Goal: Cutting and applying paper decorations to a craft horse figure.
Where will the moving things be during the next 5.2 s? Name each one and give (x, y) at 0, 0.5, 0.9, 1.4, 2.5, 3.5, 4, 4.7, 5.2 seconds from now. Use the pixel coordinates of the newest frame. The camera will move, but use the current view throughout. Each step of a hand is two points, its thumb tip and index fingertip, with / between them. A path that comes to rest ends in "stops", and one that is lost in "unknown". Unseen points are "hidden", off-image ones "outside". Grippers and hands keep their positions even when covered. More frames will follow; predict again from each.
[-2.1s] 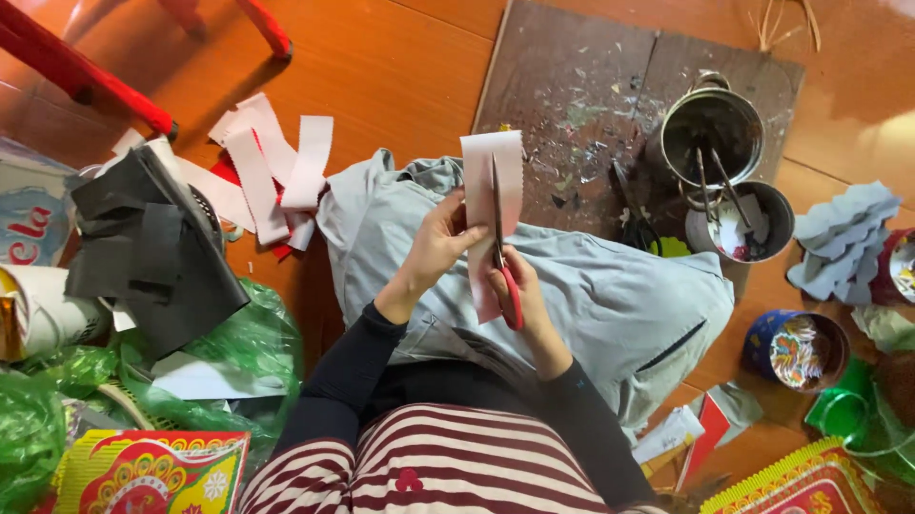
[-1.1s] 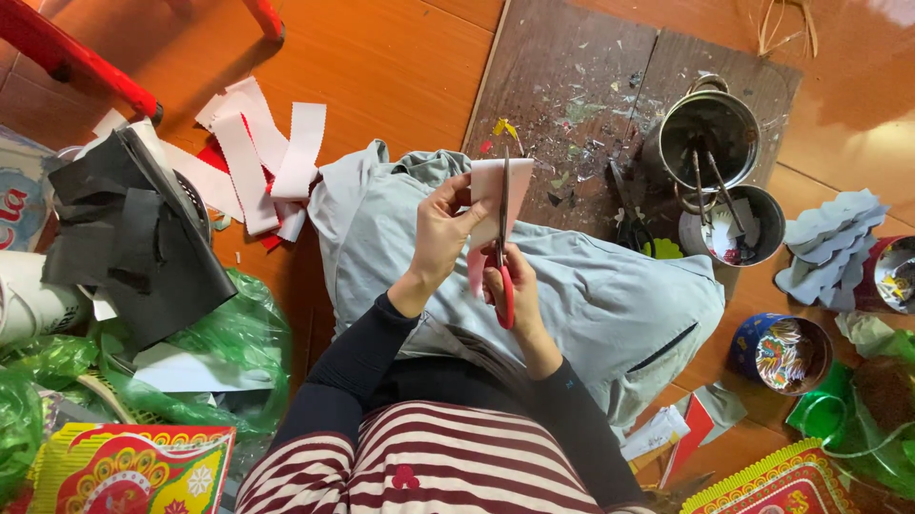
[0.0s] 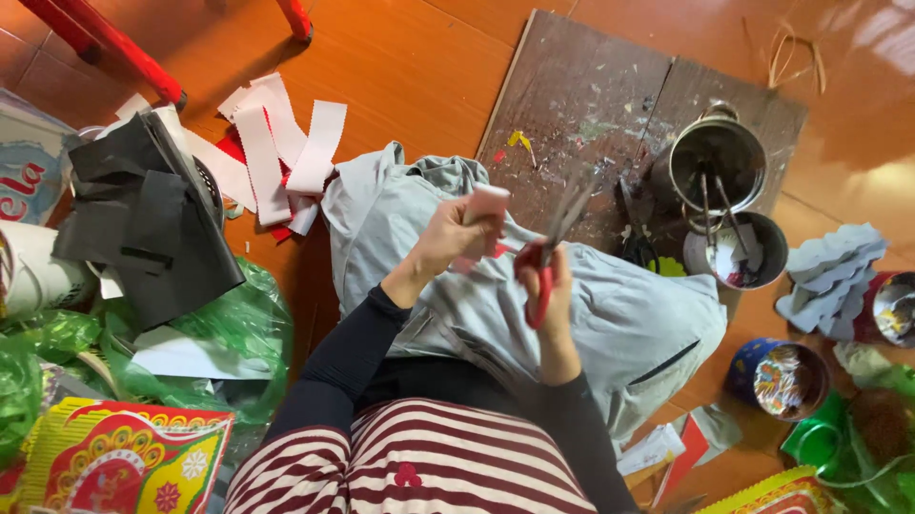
red-handled scissors: (552, 243) (582, 249) (528, 295) (538, 310) (511, 311) stops
red paper strips with pale backing: (483, 221) (521, 267) (535, 249) (478, 198) (467, 204) (474, 216) (463, 213) (474, 217) (480, 242)
left hand: (495, 220)/(500, 217) (513, 267)/(512, 259) (513, 241)/(532, 269) (463, 185)/(484, 176) (470, 177)/(473, 170) (468, 191)/(482, 187) (454, 175)/(467, 177) (466, 190)/(489, 190) (460, 185)/(491, 187)
right hand: (519, 265)/(529, 247) (546, 261)/(568, 240) (538, 283)/(543, 269) (517, 330)/(524, 306) (501, 336)/(501, 318) (497, 331)/(502, 309) (496, 338)/(500, 323) stops

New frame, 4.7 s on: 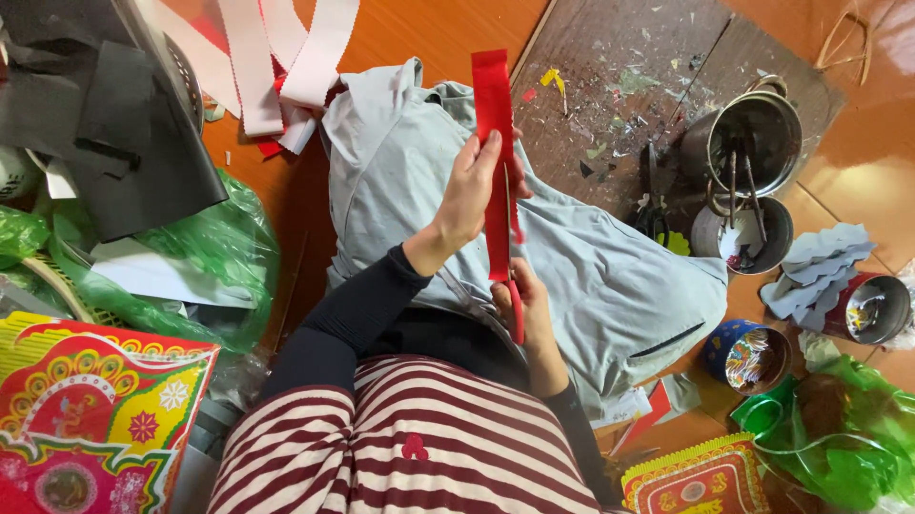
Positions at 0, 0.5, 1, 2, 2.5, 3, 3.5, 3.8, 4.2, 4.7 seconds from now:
red-handled scissors: (510, 267) (509, 267) (514, 259) (522, 248) (507, 253) (505, 256) (503, 255) (507, 255) stops
red paper strips with pale backing: (496, 164) (500, 194) (512, 217) (516, 175) (508, 150) (506, 149) (504, 155) (509, 170) (507, 161) (515, 174)
left hand: (493, 131)/(518, 135) (491, 125)/(523, 132) (504, 145)/(537, 154) (516, 165)/(529, 171) (502, 115)/(523, 119) (500, 107)/(521, 111) (499, 113)/(522, 121) (503, 119)/(524, 128) (501, 114)/(522, 123) (509, 131)/(512, 132)
right hand: (492, 284)/(496, 273) (493, 289)/(495, 279) (495, 278)/(497, 265) (518, 268)/(506, 247) (491, 280)/(495, 259) (490, 281)/(495, 269) (489, 279)/(494, 267) stops

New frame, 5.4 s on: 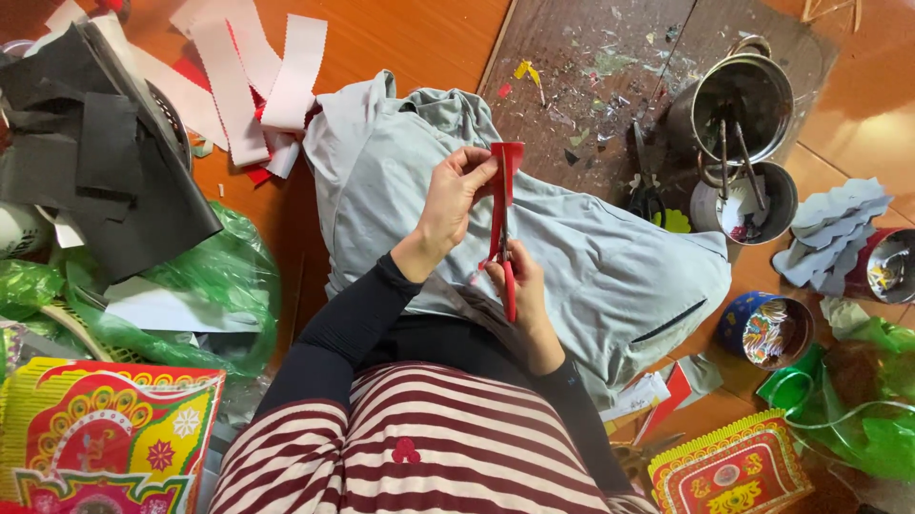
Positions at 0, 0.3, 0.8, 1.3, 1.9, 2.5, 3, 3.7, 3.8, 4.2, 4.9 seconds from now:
red-handled scissors: (505, 243) (505, 244) (509, 236) (508, 234) (602, 274) (623, 48) (593, 138) (584, 155) (583, 158) (588, 156) (564, 147)
red paper strips with pale backing: (503, 188) (501, 187) (507, 199) (507, 196) (456, 161) (477, 78) (376, 35) stops
folded white paper sheet: (179, 310) (179, 310) (179, 310) (179, 310) (179, 310) (179, 310) (179, 310) (179, 310) (179, 310) (121, 302) (417, 137)
left hand: (493, 160)/(494, 161) (493, 165)/(497, 165) (506, 189)/(509, 190) (506, 193)/(508, 191) (459, 144)/(459, 133) (463, 106)/(466, 80) (345, 145)/(334, 130) (202, 318)/(163, 344) (206, 320)/(170, 346) (168, 302)/(154, 306) (429, 179)/(427, 174)
right hand: (486, 264)/(493, 250) (487, 265)/(497, 254) (499, 254)/(499, 241) (501, 256)/(502, 243) (593, 290)/(591, 268) (588, 69)/(615, 49) (592, 159)/(608, 140) (586, 168)/(606, 148) (581, 177)/(600, 154) (588, 178)/(595, 160) (434, 219)/(475, 155)

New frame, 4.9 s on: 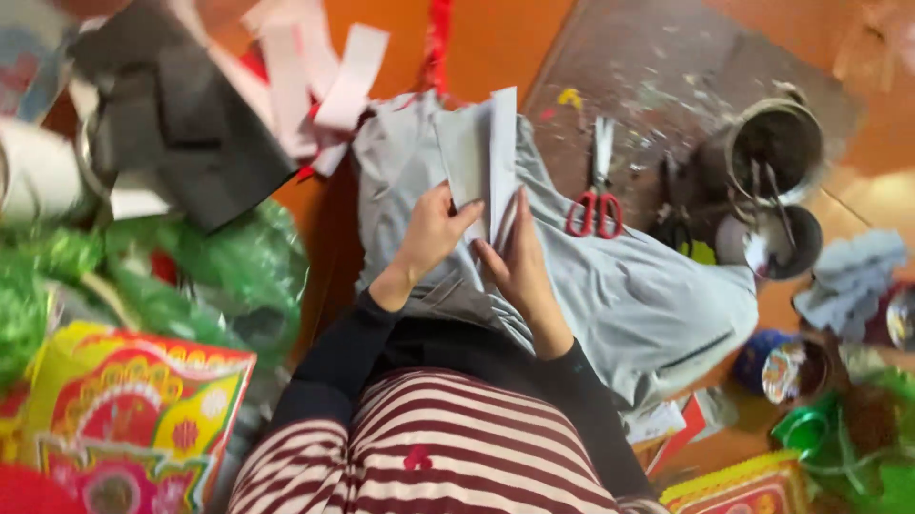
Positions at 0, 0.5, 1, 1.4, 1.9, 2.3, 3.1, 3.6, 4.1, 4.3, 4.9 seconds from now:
red-handled scissors: (596, 183) (596, 183) (596, 183) (596, 183) (596, 183) (599, 197) (581, 192) (509, 273) (505, 261) (506, 261) (512, 256)
folded white paper sheet: (479, 164) (508, 206) (476, 235) (527, 170) (512, 180) (464, 138) (427, 108) (437, 111) (457, 127) (462, 127) (484, 139)
left hand: (479, 204)/(477, 199) (479, 198)/(481, 187) (506, 237)/(527, 217) (491, 179)/(488, 179) (492, 196)/(493, 190) (460, 168)/(452, 165) (430, 136)/(421, 122) (435, 125)/(427, 114) (452, 146)/(447, 129) (455, 147)/(449, 129) (471, 169)/(467, 155)
right hand: (478, 241)/(525, 187) (533, 231)/(521, 228) (513, 258)/(505, 251) (576, 212)/(633, 171) (520, 222)/(519, 204) (591, 215)/(603, 200) (563, 209)/(595, 187) (496, 295)/(497, 272) (489, 280)/(491, 257) (493, 280)/(492, 263) (496, 268)/(493, 269)

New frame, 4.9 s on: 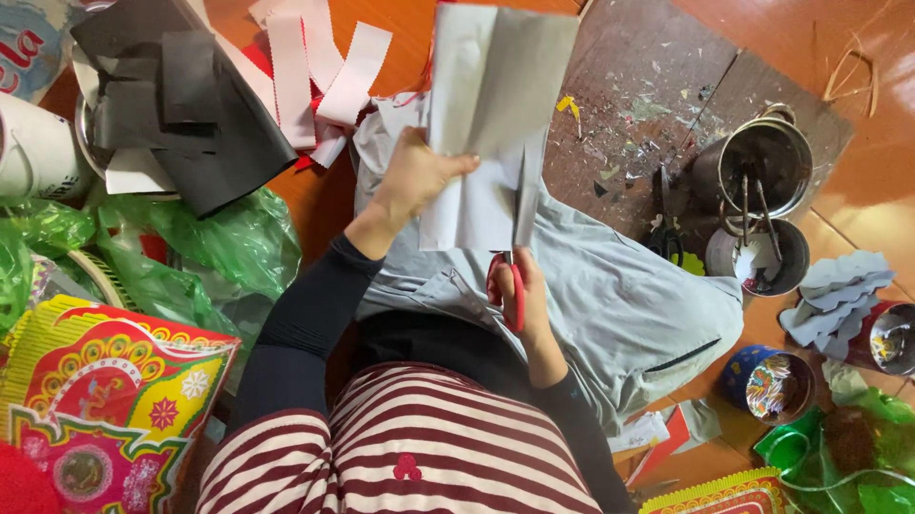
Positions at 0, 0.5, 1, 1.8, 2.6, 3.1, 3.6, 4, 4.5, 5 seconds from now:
red-handled scissors: (515, 248) (544, 242) (575, 209) (589, 177) (603, 161) (598, 194) (626, 196) (628, 217) stops
folded white paper sheet: (489, 128) (531, 140) (564, 154) (568, 151) (530, 96) (308, 248) (313, 295) stops
narrow white paper strip: hidden hidden hidden hidden (643, 127) (610, 167) (594, 147) (596, 163) (593, 162) (535, 166)
left hand: (475, 160)/(472, 146) (515, 167)/(511, 155) (552, 170)/(550, 162) (561, 161)/(558, 159) (526, 125)/(526, 131) (314, 238)/(308, 249) (352, 234)/(330, 211) (561, 189)/(559, 171) (562, 193)/(554, 196) (543, 161)/(551, 177)
right hand: (498, 262)/(495, 262) (535, 251)/(521, 258) (562, 206)/(554, 212) (584, 168)/(572, 185) (602, 158)/(591, 169) (599, 190)/(594, 202) (594, 206)/(600, 197) (577, 214)/(581, 197) (570, 205)/(571, 196) (537, 217)/(531, 205)

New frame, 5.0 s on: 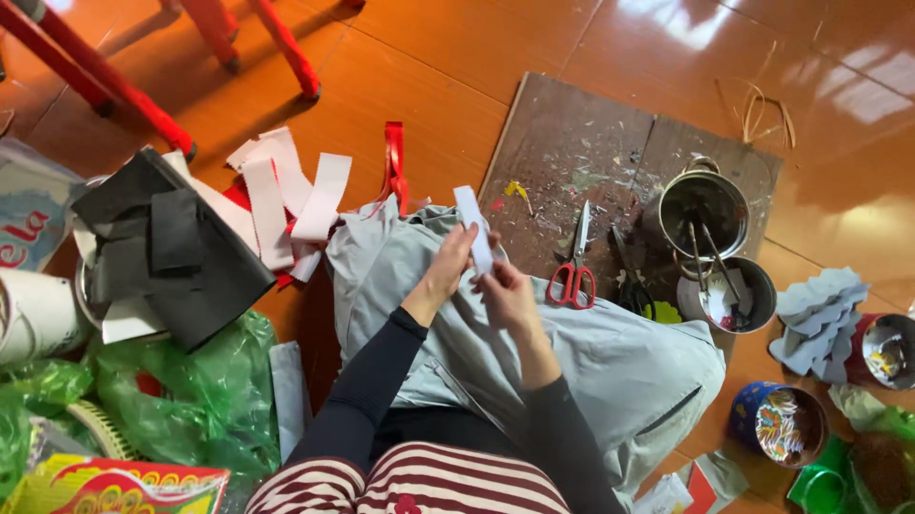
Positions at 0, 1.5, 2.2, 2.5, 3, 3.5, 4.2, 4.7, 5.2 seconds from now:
red-handled scissors: (576, 260) (571, 242) (543, 231) (554, 235) (462, 317) (464, 315) (460, 314) (463, 308) (470, 310)
narrow white paper strip: (473, 230) (445, 204) (403, 197) (395, 200) (395, 189) (403, 198) (418, 230) (435, 252) (442, 260)
left hand: (479, 224)/(490, 237) (449, 229)/(463, 236) (411, 207)/(427, 209) (400, 201)/(417, 204) (399, 195)/(417, 196) (402, 199)/(426, 203) (398, 183)/(421, 196) (409, 192)/(431, 204) (434, 211)/(430, 217)
right hand: (484, 274)/(478, 264) (562, 269)/(582, 236) (517, 243)/(535, 226) (532, 244)/(539, 240) (446, 346)/(447, 323) (444, 330)/(452, 332) (446, 336)/(451, 335) (445, 323)/(446, 308) (453, 326)/(463, 329)

